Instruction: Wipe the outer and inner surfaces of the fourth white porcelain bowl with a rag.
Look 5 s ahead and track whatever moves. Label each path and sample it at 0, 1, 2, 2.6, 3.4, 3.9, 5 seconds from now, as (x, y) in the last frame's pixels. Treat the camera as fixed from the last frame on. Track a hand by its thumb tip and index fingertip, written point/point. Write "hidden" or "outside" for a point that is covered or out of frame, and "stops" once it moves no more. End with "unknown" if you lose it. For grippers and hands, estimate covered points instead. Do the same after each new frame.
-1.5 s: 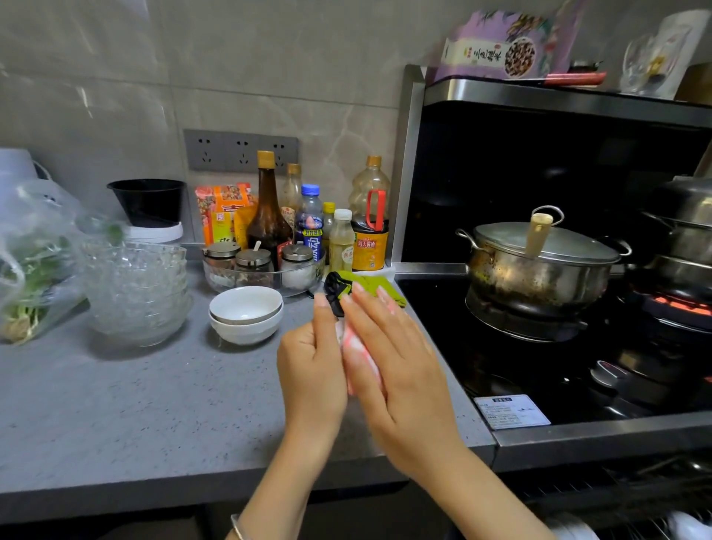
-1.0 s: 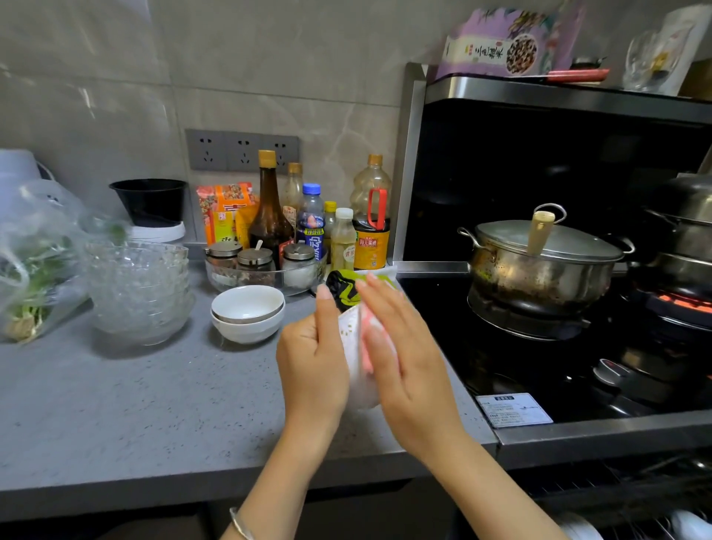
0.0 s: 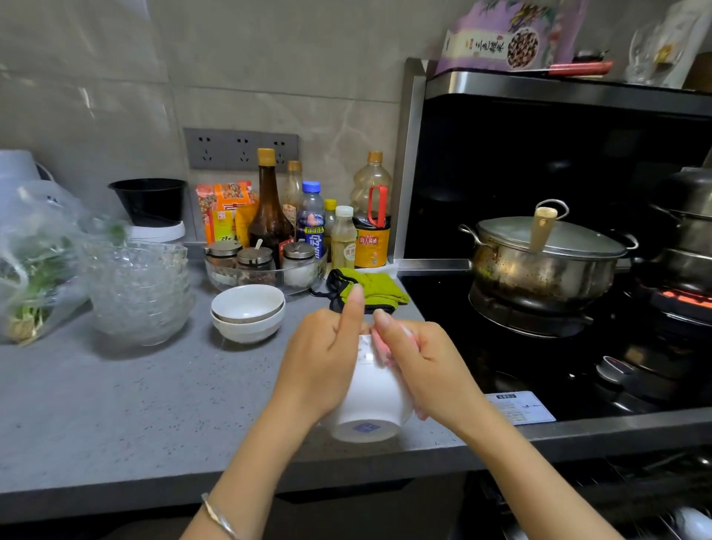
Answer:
white porcelain bowl: (368, 387) (366, 370) (357, 374) (343, 346) (372, 397) (346, 355) (363, 362)
pink and white striped rag: (389, 351) (393, 336) (380, 344) (360, 361) (399, 357) (366, 368) (416, 374)
left hand: (367, 286)/(363, 365) (326, 288)/(349, 343) (311, 285)/(342, 351) (316, 289)/(357, 347) (373, 300)/(336, 366) (333, 299)/(349, 366) (289, 284)/(346, 312)
right hand: (375, 310)/(394, 366) (396, 309)/(361, 304) (384, 333)/(358, 301) (359, 339)/(344, 298) (384, 321)/(404, 367) (364, 350)/(353, 303) (416, 301)/(394, 361)

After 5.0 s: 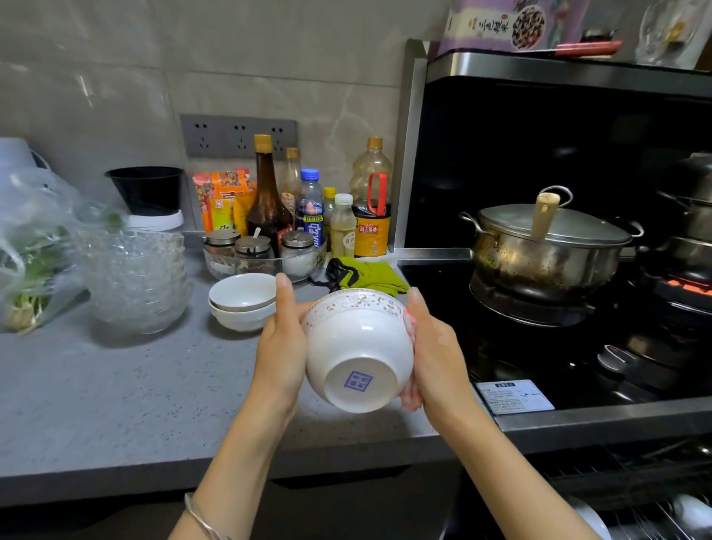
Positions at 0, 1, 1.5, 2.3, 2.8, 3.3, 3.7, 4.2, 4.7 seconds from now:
white porcelain bowl: (358, 350) (367, 336) (352, 336) (351, 346) (349, 356) (362, 356) (364, 357) (362, 351) (370, 352)
pink and white striped rag: (412, 362) (374, 368) (378, 366) (365, 376) (358, 383) (369, 383) (372, 379) (370, 375) (379, 375)
left hand: (282, 271)/(341, 300) (349, 329)/(362, 311) (318, 315)/(332, 296) (322, 315)/(336, 303) (319, 327)/(335, 319) (333, 330)/(346, 320) (337, 325)/(351, 318) (334, 323)/(346, 310) (343, 324)/(354, 312)
right hand: (411, 288)/(390, 349) (356, 352)/(366, 384) (352, 417)/(350, 374) (361, 395)/(349, 379) (361, 402)/(346, 381) (376, 401)/(356, 382) (377, 398)/(360, 380) (373, 385)/(363, 380) (379, 379)/(370, 378)

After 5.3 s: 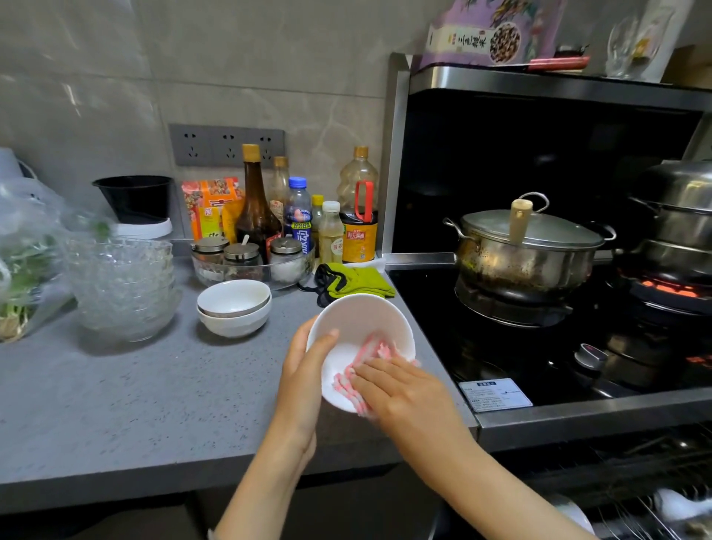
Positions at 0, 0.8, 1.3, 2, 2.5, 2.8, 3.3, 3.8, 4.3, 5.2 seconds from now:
white porcelain bowl: (358, 347) (350, 365) (357, 376) (367, 362) (366, 355) (357, 338) (344, 333) (328, 333) (326, 314) (315, 340)
pink and white striped rag: (365, 372) (361, 384) (367, 388) (347, 382) (367, 387) (421, 320) (414, 327) (346, 303) (362, 306) (409, 358)
left hand: (337, 334)/(341, 316) (328, 331)/(345, 329) (342, 342)/(357, 343) (336, 339)/(354, 335) (339, 312)/(357, 332) (310, 304)/(354, 317) (296, 298)/(338, 303) (295, 292)/(329, 291) (284, 280)/(309, 278) (272, 311)/(292, 308)
right hand: (353, 373)/(353, 378) (355, 390)/(352, 390) (371, 452)/(357, 397) (345, 437)/(334, 379) (334, 387)/(369, 414) (357, 326)/(371, 309) (384, 301)/(369, 301) (342, 320)/(334, 272) (357, 335)/(358, 280) (392, 382)/(398, 337)

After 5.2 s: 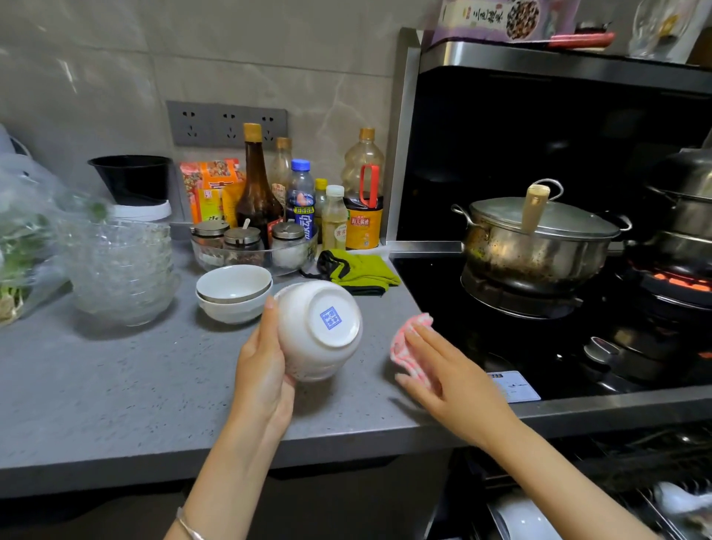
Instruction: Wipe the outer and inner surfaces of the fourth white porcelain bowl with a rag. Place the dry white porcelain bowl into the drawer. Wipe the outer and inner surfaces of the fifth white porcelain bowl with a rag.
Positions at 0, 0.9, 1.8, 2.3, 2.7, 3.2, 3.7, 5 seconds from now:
white porcelain bowl: (317, 330) (591, 424) (637, 505) (596, 517) (581, 521) (578, 516) (585, 518) (591, 521)
pink and white striped rag: (413, 349) (397, 363) (397, 363) (397, 363) (397, 363) (397, 363) (397, 363) (415, 371)
left hand: (273, 299)/(293, 295) (607, 405)/(585, 391) outside/(575, 501) outside/(552, 519) outside/(557, 525) outside/(578, 501) outside/(585, 503) (401, 374)/(402, 365)
right hand: (397, 374)/(403, 327) (650, 451)/(585, 418) (657, 486)/(643, 483) (607, 481)/(595, 486) (588, 513)/(581, 504) (592, 521)/(578, 503) (611, 507)/(603, 499) (433, 403)/(426, 376)

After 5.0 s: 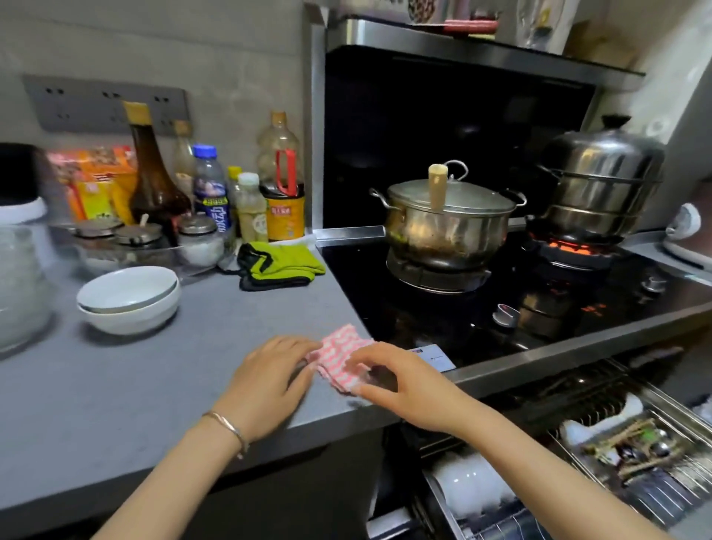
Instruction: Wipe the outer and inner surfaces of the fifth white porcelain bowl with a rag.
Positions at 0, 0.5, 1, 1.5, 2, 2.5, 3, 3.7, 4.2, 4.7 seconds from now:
pink and white striped rag: (344, 357) (336, 349) (242, 339) (233, 355) (244, 336) (244, 344) (273, 311) (302, 314) (303, 328) (334, 339)
white porcelain bowl: (127, 291) (127, 291) (127, 291) (127, 291) (136, 290) (139, 291) (140, 264) (260, 324) (256, 333) (274, 336)
left hand: (317, 364)/(322, 354) (301, 338)/(294, 312) (174, 283)/(183, 284) (210, 286)/(213, 281) (137, 313)/(134, 310) (136, 298)/(121, 309) (118, 239)/(129, 261) (191, 268)/(255, 309) (185, 283)/(248, 315) (212, 280)/(257, 314)
right hand: (351, 387)/(345, 361) (318, 325)/(314, 335) (237, 334)/(231, 316) (172, 362)/(172, 342) (188, 334)/(180, 323) (189, 339)/(181, 328) (229, 273)/(214, 286) (254, 277)/(244, 251) (271, 282)/(243, 254) (289, 274)/(274, 293)

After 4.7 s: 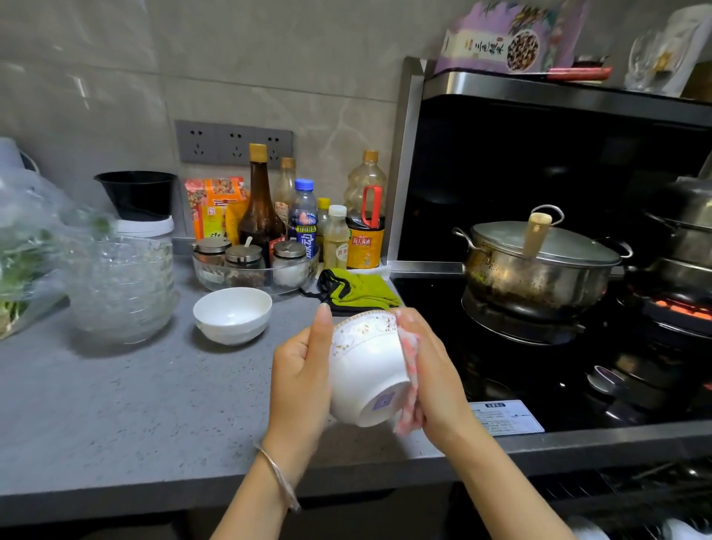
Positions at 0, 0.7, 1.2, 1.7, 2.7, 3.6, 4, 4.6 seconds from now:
pink and white striped rag: (409, 376) (382, 367) (342, 385) (413, 385) (398, 364) (424, 381) (412, 371) (403, 367)
white porcelain bowl: (367, 369) (358, 384) (334, 357) (358, 379) (360, 363) (372, 378) (374, 384) (370, 373)
left hand: (331, 313)/(356, 346) (336, 308)/(333, 381) (312, 310)/(344, 375) (309, 312)/(333, 355) (314, 295)/(334, 359) (352, 305)/(353, 360) (362, 285)/(346, 363) (324, 303)/(340, 372)
right hand: (391, 312)/(372, 328) (378, 324)/(348, 317) (351, 342)/(332, 303) (403, 305)/(386, 361) (391, 309)/(365, 281) (409, 297)/(412, 368) (411, 293)/(393, 354) (407, 319)/(388, 282)

